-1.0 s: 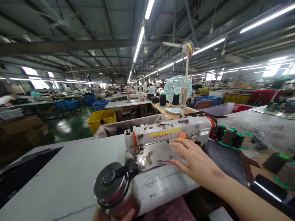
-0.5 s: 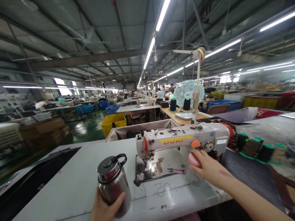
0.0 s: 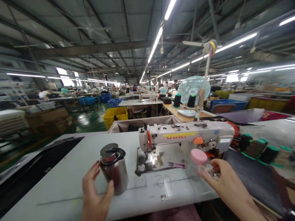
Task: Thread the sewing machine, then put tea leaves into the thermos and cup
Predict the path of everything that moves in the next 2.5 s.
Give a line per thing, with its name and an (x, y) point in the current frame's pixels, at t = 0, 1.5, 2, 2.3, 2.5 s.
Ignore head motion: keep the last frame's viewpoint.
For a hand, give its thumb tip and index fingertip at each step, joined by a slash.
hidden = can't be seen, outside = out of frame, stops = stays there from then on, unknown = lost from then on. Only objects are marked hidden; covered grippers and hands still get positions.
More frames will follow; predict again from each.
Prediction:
stainless steel thermos: (114, 171) hidden hidden hidden (129, 164)
clear plastic cup: (196, 168) hidden hidden (173, 182) (163, 173)
pink cup lid: (199, 157) outside outside (172, 167) (163, 161)
right hand: (202, 170)/(212, 162) outside/(211, 210) (206, 213)/(193, 200) (184, 155)/(184, 154) (174, 152)/(174, 152)

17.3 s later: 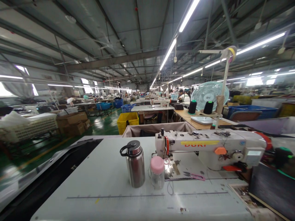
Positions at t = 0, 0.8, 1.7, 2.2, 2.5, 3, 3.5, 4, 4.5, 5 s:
clear plastic cup: (157, 176) (157, 176) (157, 176) (157, 176) (157, 176) (157, 176) (153, 192) outside outside (144, 220)
pink cup lid: (157, 164) (157, 164) (157, 164) (157, 164) (157, 164) (157, 164) (155, 178) (154, 219) (151, 218) (157, 178)
clear jar of tea leaves: hidden hidden outside (143, 215) (132, 204) (117, 183) stops
clear jar lid: hidden hidden (179, 184) (175, 176) (175, 177) (171, 177) (167, 177) (161, 176) (161, 176) hidden

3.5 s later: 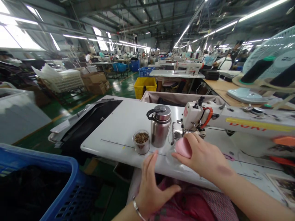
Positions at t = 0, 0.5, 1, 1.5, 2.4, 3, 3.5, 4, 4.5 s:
clear plastic cup: (177, 157) (176, 193) (174, 188) (168, 176) (169, 160) (170, 157) (168, 159) (167, 155) (167, 155)
pink cup lid: (183, 147) (187, 187) (185, 186) (188, 149) (183, 147) (179, 145) stops
pink strainer insert: hidden hidden hidden (172, 174) (171, 156) (181, 139) (181, 144) stops
clear jar of tea leaves: (142, 142) (142, 142) (142, 142) (142, 142) (142, 142) (142, 142) (142, 142) (142, 140) (139, 154)
left hand: (172, 181)/(154, 155) outside/(187, 175) (190, 214)/(180, 172) (179, 193)/(169, 163) (180, 170)/(168, 148) (179, 167)/(166, 145) (174, 171)/(157, 151) (150, 147)/(137, 136) (147, 160)/(132, 145)
right hand: (175, 151)/(186, 142) (190, 209)/(186, 186) (195, 209)/(174, 169) (187, 156)/(188, 145) (174, 147)/(176, 146) (186, 135)/(186, 135) (189, 142)/(187, 143) (192, 152)/(194, 152) (174, 161)/(163, 155)

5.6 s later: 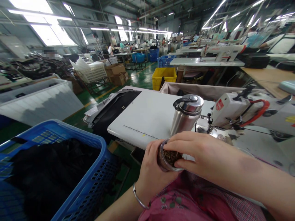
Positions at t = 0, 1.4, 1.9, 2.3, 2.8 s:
clear jar of tea leaves: (170, 157) (154, 126) (153, 122) stops
left hand: (180, 166)/(167, 144) (162, 131)/(153, 122) (175, 130)/(160, 111) (207, 112)/(192, 98) (208, 114)/(196, 97)
right hand: (178, 159)/(167, 154) (195, 101)/(201, 89) (183, 97)/(198, 94) (186, 96)/(198, 93) (191, 99)/(197, 89)

